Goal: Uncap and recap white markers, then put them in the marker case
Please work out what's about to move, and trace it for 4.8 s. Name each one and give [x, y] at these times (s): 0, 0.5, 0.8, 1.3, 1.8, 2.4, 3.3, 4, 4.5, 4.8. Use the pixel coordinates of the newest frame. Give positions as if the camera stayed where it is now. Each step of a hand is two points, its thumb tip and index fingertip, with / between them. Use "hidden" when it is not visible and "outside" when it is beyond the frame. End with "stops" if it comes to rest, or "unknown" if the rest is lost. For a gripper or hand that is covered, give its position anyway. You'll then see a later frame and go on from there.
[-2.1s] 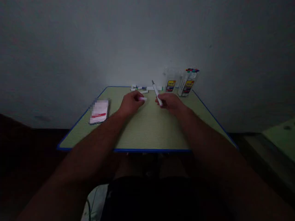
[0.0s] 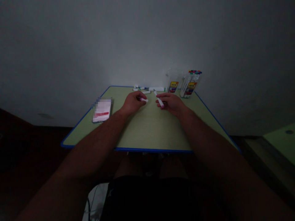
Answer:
left hand: [146, 103]/[145, 100] [146, 103]/[146, 100] [146, 103]/[145, 100] [146, 103]/[145, 100] [146, 103]/[145, 100] [141, 99]/[143, 98] [144, 99]/[142, 95] [142, 100]/[140, 95] [144, 102]/[143, 97] [146, 103]/[144, 98]
right hand: [159, 100]/[157, 96] [158, 99]/[158, 98] [157, 101]/[159, 99] [157, 102]/[160, 99] [157, 102]/[159, 99] [158, 101]/[161, 100] [159, 100]/[160, 99] [161, 101]/[160, 102] [159, 102]/[159, 104] [159, 103]/[158, 104]

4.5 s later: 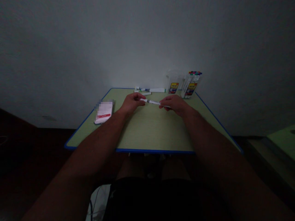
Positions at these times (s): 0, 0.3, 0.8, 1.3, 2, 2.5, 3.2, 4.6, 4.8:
right hand: [159, 104]/[160, 105] [159, 104]/[159, 105] [160, 106]/[158, 105] [160, 107]/[157, 105] [155, 102]/[157, 104] [156, 102]/[155, 103] [160, 108]/[157, 105] [160, 102]/[159, 98] [161, 101]/[161, 99]

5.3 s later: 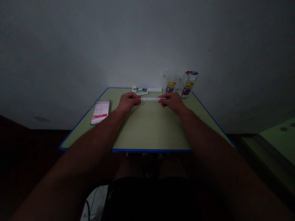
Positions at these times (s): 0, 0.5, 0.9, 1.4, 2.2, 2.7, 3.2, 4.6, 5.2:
white marker with pink end: [153, 99] [154, 98] [155, 99] [150, 99] [151, 98] [155, 105] [148, 117] [151, 108] [155, 102]
white marker cap with pink end: [140, 99] [140, 97] [142, 98] [137, 99] [137, 96] [146, 106] [142, 128] [141, 106] [142, 104]
left hand: [141, 100]/[139, 98] [144, 99]/[141, 96] [147, 103]/[145, 97] [140, 101]/[139, 97] [145, 102]/[143, 96] [148, 103]/[146, 100] [147, 111]/[150, 110] [139, 108]/[140, 106] [141, 107]/[141, 105]
right hand: [158, 101]/[158, 99] [160, 99]/[158, 97] [159, 100]/[158, 98] [155, 101]/[156, 97] [157, 102]/[158, 100] [154, 104]/[153, 101] [159, 103]/[157, 103] [158, 111]/[156, 107] [159, 103]/[160, 100]

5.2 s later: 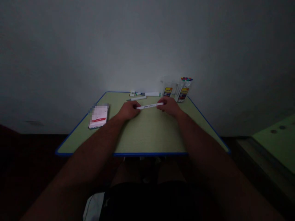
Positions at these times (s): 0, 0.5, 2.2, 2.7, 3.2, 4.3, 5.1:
white marker with pink end: [153, 106] [155, 103] [199, 68] [190, 83] [188, 87] hidden hidden
white marker cap with pink end: [140, 108] [145, 109] [192, 80] hidden hidden hidden hidden
left hand: [139, 111]/[140, 109] [143, 112]/[143, 110] [145, 115]/[145, 108] [145, 115]/[145, 108] [145, 115]/[145, 108] [142, 112]/[141, 107] [141, 111]/[138, 107]
right hand: [157, 107]/[158, 104] [162, 98]/[163, 97] [208, 58]/[209, 53] [196, 74]/[195, 73] [192, 81]/[192, 80] [159, 98]/[158, 99] [144, 101]/[140, 99]

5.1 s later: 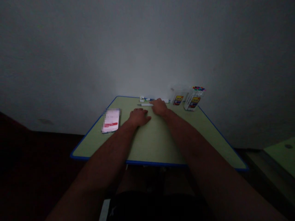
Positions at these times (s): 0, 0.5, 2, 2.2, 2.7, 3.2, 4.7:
white marker with gray tip: [147, 105] [157, 111] [165, 111] stops
white marker cap: [142, 101] [142, 101] [141, 101] [143, 105] [149, 112] [152, 111] [149, 108]
left hand: [151, 117]/[147, 112] [151, 117]/[147, 112] [143, 106]/[141, 103] [142, 108]/[142, 105] [148, 113]/[148, 112] [151, 112]/[151, 110] [148, 108]/[146, 110]
right hand: [153, 107]/[149, 104] [163, 113]/[160, 111] [164, 113]/[162, 111] [165, 113]/[163, 111] [167, 113]/[165, 110] stops

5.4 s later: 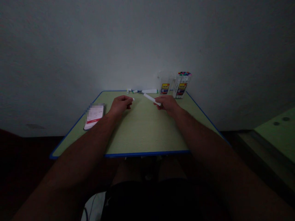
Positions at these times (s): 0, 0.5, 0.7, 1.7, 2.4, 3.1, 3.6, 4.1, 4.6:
white marker cap: [133, 99] [133, 100] [133, 100] [130, 98] [132, 100] [134, 101] [136, 101] [139, 102] [133, 102]
left hand: [133, 99]/[131, 101] [134, 100]/[131, 101] [134, 100]/[131, 102] [134, 100]/[131, 101] [133, 99]/[131, 100] [136, 101]/[134, 102] [139, 102]/[135, 102] [142, 105]/[138, 103] [136, 103]/[136, 103]

